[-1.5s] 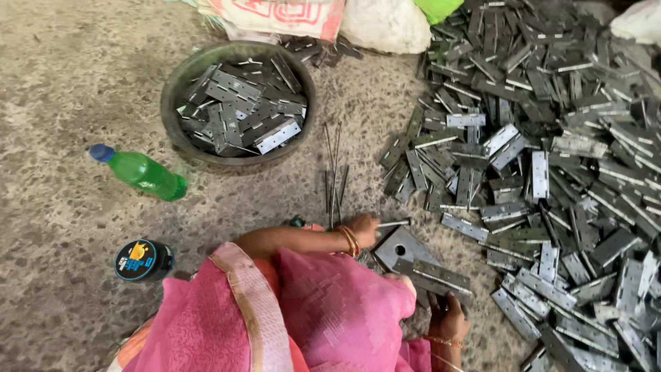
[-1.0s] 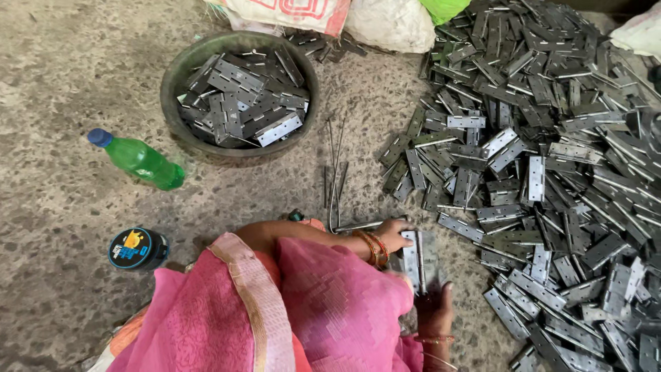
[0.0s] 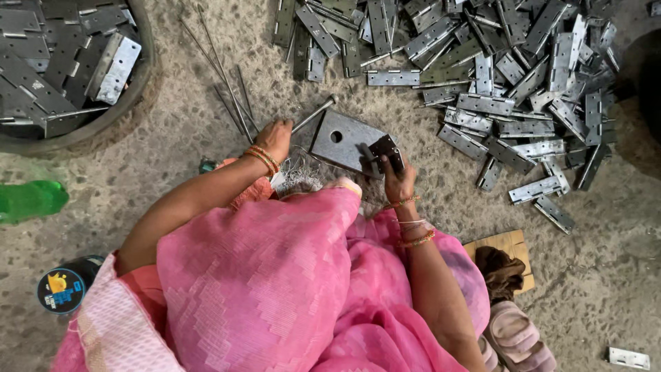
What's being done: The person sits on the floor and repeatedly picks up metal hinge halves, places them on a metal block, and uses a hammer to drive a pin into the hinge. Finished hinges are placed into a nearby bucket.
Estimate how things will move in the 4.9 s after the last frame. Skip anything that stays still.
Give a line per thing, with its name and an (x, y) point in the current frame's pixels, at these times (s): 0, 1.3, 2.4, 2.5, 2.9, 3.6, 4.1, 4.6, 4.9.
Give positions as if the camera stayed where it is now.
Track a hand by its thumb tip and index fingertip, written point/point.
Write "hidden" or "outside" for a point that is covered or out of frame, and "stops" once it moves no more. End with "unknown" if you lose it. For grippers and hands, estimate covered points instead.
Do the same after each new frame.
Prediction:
long steel bolt used as a hammer: (308, 118) (394, 36) (378, 169) (374, 166) (300, 105) (304, 124) stops
steel butt hinge: (384, 155) (378, 155) (373, 156) (377, 156) (380, 159) (378, 153) (273, 74) outside hidden
left hand: (287, 132)/(290, 123) (349, 95)/(359, 79) (355, 173)/(361, 163) (348, 171)/(351, 165) (294, 119)/(290, 118) (362, 156)/(360, 156) (260, 71)/(260, 83) (226, 64)/(229, 69) (303, 114)/(303, 120)
right hand: (383, 157)/(384, 155) (373, 157)/(379, 141) (379, 158)/(376, 153) (379, 159)/(377, 155) (388, 153)/(387, 151) (382, 155)/(382, 149) (388, 156)/(382, 152) (396, 157)/(390, 151) (437, 156)/(434, 149)

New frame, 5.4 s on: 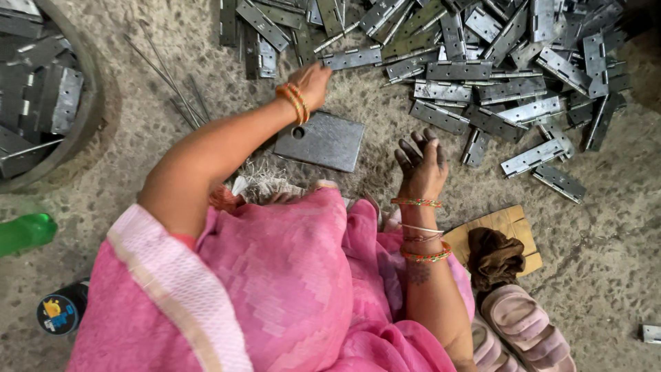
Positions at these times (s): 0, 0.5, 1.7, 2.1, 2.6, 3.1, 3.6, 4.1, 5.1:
steel butt hinge with an olive-tinted leaf: (351, 59) hidden (322, 111) (356, 156) (353, 150) (348, 145) (335, 142) (330, 137) (330, 137)
dark steel butt hinge: (440, 117) (440, 117) (440, 117) (440, 117) (440, 117) (440, 117) (440, 117) (440, 117) (424, 135)
right hand: (438, 141)/(428, 129) (426, 145)/(415, 135) (362, 157)/(359, 151) (358, 151)/(353, 156) (358, 149)/(356, 144) (361, 151)/(358, 146) (356, 155)/(355, 143) (398, 134)/(415, 119) (427, 140)/(439, 134)

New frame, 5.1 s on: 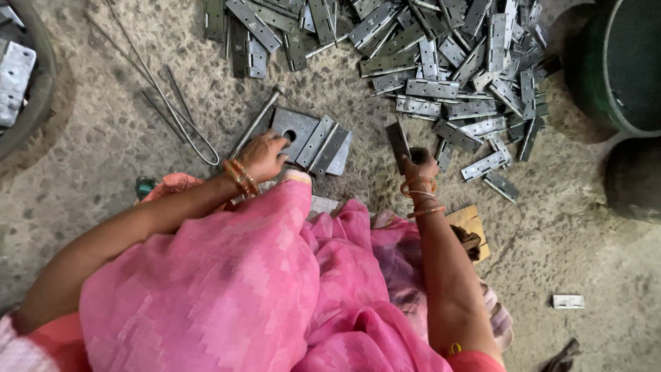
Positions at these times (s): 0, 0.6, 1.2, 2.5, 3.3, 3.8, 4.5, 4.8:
steel butt hinge with an olive-tinted leaf: (323, 146) (323, 146) (323, 146) (323, 146) (311, 130) (295, 124) stops
dark steel butt hinge: (399, 145) (350, 165) (337, 57) (353, 159) (369, 153) (357, 152) stops
left hand: (286, 158)/(285, 146) (330, 177)/(333, 159) (331, 87)/(325, 74) (347, 178)/(337, 163) (306, 175)/(320, 148) (252, 152)/(243, 123) (234, 155)/(236, 128) (241, 131)/(231, 122)
right hand: (401, 149)/(410, 144) (378, 149)/(354, 160) (370, 156)/(352, 157) (364, 154)/(350, 149) (364, 146)/(372, 144) (346, 149)/(367, 143) (349, 150)/(368, 134) (346, 149)/(361, 139)

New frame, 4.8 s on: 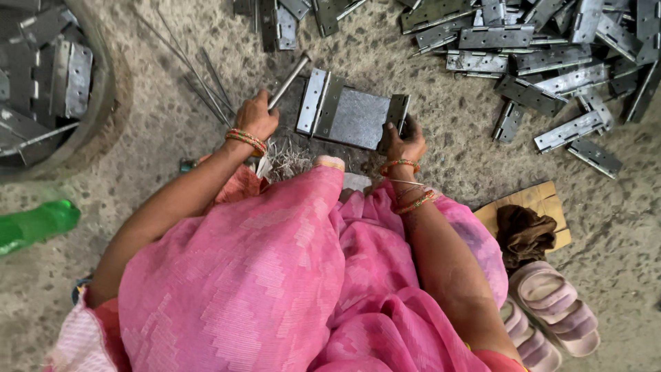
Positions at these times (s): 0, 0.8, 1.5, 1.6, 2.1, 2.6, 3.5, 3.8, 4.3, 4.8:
long steel bolt used as a hammer: (284, 88) (396, 100) (381, 96) (375, 84) (319, 133) (319, 84) (371, 97) (332, 136) (329, 94) (353, 103)
dark steel butt hinge: (396, 119) (385, 120) (376, 122) (377, 119) (387, 117) (372, 114) (375, 125) (370, 114) (380, 123) (383, 122)
left hand: (278, 107)/(268, 99) (357, 100)/(360, 95) (343, 102)/(350, 93) (339, 99)/(342, 91) (302, 147)/(303, 138) (321, 104)/(321, 93) (336, 131)/(334, 131) (315, 156)/(306, 151) (325, 126)/(320, 120) (330, 133)/(323, 131)
right hand: (389, 118)/(406, 106) (379, 122)/(391, 114) (377, 126)/(388, 117) (373, 125)/(387, 117) (375, 126)/(398, 115) (374, 128)/(385, 109) (417, 106)/(424, 99) (374, 128)/(392, 114) (388, 133)/(399, 129) (391, 133)/(403, 130)

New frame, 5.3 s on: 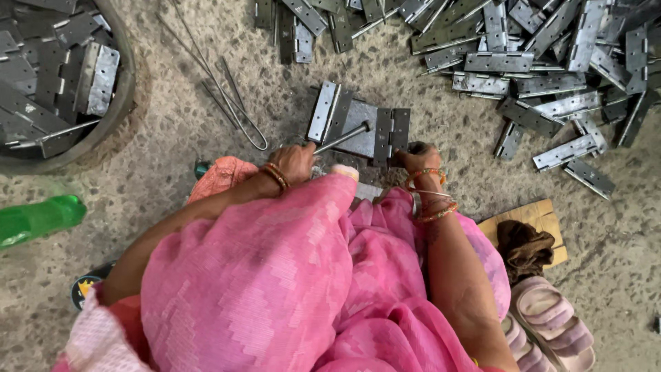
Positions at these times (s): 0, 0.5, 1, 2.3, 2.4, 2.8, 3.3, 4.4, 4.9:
long steel bolt used as a hammer: (337, 142) (325, 130) (292, 122) outside (376, 85) (366, 44) (359, 124) (306, 103) (306, 103)
dark steel butt hinge: (391, 135) (394, 145) (382, 123) (369, 119) (372, 120) (371, 118) (370, 126) (354, 126) (87, 19)
left hand: (316, 158)/(307, 156) (305, 143)/(305, 145) (278, 138)/(277, 136) (185, 120)/(219, 68) (325, 135)/(333, 108) (334, 76)/(333, 63) (337, 145)/(339, 126) (348, 122)/(345, 114) (123, 19)/(128, 22)
right hand: (395, 150)/(407, 149) (397, 146)/(397, 149) (377, 128)/(389, 123) (366, 122)/(371, 116) (367, 124)/(370, 115) (365, 120)/(373, 116) (369, 123)/(378, 126) (372, 114)/(368, 121) (375, 124)/(368, 120)

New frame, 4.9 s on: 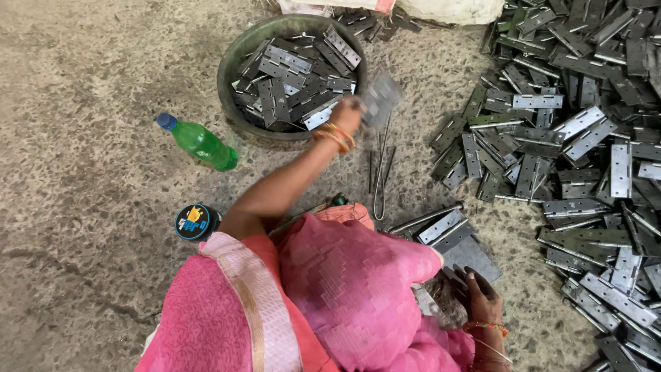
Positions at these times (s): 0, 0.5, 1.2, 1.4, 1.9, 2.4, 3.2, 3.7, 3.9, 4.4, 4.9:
long steel bolt used as a hammer: (423, 218) (423, 218) (423, 218) (423, 218) (423, 218) (423, 218) (508, 188) (472, 267) (506, 248) (478, 281) (530, 250)
steel butt hinge with an olive-tinted leaf: (446, 231) (446, 231) (453, 235) (449, 231) (467, 267) (507, 289) (489, 285) stops
dark steel butt hinge: (379, 100) (353, 95) (316, 88) stops
left hand: (366, 101)/(365, 103) (380, 162)/(376, 154) (433, 250)/(439, 220) (425, 244)/(432, 212) (446, 257)/(447, 250) (396, 233)/(396, 216) (472, 204)/(468, 206) (447, 268)/(441, 260) (476, 250)/(468, 245) (451, 279)/(448, 273) (477, 258)/(489, 245)
right hand: (472, 275)/(465, 267) (471, 281)/(465, 272) (481, 292)/(477, 284) (477, 289)/(475, 282) (468, 283)/(466, 276) (502, 293)/(514, 295) (477, 285)/(489, 277) (472, 288)/(483, 273) (475, 286)/(488, 274) stops

